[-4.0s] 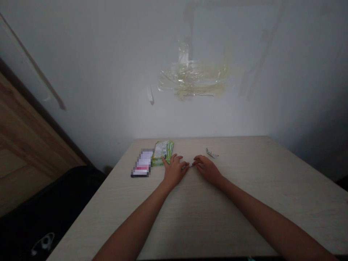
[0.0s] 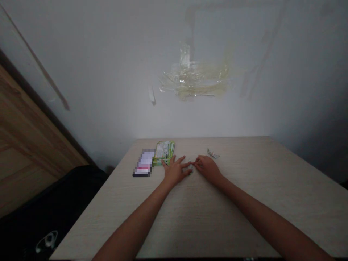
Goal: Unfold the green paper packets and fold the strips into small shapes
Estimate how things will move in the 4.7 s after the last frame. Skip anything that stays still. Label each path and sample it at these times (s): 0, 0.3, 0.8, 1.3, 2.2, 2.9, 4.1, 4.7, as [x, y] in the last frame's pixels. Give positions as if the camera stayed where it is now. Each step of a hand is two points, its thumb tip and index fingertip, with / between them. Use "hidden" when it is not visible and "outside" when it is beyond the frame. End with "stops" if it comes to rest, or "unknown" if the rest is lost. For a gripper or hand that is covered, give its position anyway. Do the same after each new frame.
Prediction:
right hand: [195, 164]/[197, 164] [195, 163]/[196, 163] [195, 162]/[196, 162] [195, 163]/[196, 163] [196, 163]/[196, 163] [195, 161]/[194, 159] stops

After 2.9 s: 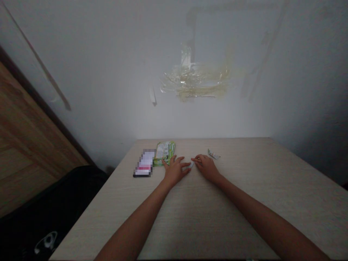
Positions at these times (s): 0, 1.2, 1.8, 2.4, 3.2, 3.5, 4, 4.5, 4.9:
right hand: [196, 162]/[194, 160] [197, 164]/[192, 159] [198, 164]/[193, 162] [197, 168]/[192, 164] [198, 172]/[193, 171] [198, 173]/[193, 173] [198, 174]/[192, 176] [198, 170]/[194, 168] [197, 172]/[192, 170]

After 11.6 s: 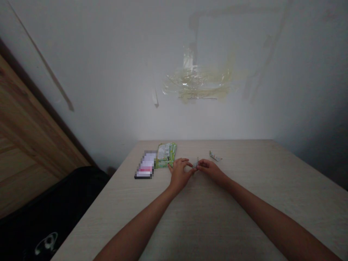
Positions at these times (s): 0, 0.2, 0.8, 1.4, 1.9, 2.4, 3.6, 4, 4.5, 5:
folded green-and-white paper strip: [196, 166] [194, 166] [194, 165] [195, 165] [195, 165] [195, 166] [194, 163] [191, 161] [190, 160] [187, 157]
folded green-and-white paper strip: [215, 157] [215, 157] [215, 157] [215, 157] [215, 157] [215, 157] [215, 157] [214, 156] [212, 158] [199, 163]
left hand: [195, 169]/[192, 167] [195, 170]/[192, 169] [193, 168]/[192, 168] [192, 166]/[193, 168] [191, 167]/[192, 168] [192, 166]/[193, 168] [192, 167]/[192, 166] [190, 165]/[191, 165] [190, 164]/[190, 164] [186, 161]/[186, 161]
right hand: [197, 167]/[198, 168] [197, 167]/[198, 169] [196, 168]/[197, 170] [196, 167]/[197, 169] [196, 167]/[197, 169] [197, 166]/[197, 169] [201, 165]/[199, 164] [213, 158]/[215, 152] [210, 159]/[211, 158] [203, 164]/[201, 161]

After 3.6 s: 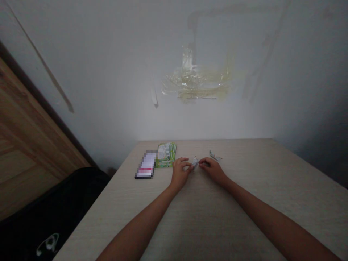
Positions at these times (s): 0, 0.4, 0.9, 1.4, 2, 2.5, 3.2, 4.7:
folded green-and-white paper strip: [194, 163] [191, 161] [190, 160] [187, 157] [192, 160] [194, 163] stops
folded green-and-white paper strip: [215, 157] [214, 156] [212, 158] [199, 163] [196, 169] [197, 170] [199, 169] [199, 166]
left hand: [192, 167]/[192, 166] [191, 165]/[191, 165] [190, 164]/[190, 164] [186, 161]/[186, 161] [189, 163]/[189, 162] [192, 166]/[193, 165] [192, 167]/[193, 167] [190, 169]/[193, 164]
right hand: [201, 165]/[200, 164] [213, 157]/[215, 151] [210, 158]/[211, 158] [203, 163]/[201, 160] [200, 169]/[199, 162] [200, 169]/[200, 161] [200, 169]/[197, 158] [200, 168]/[199, 166]

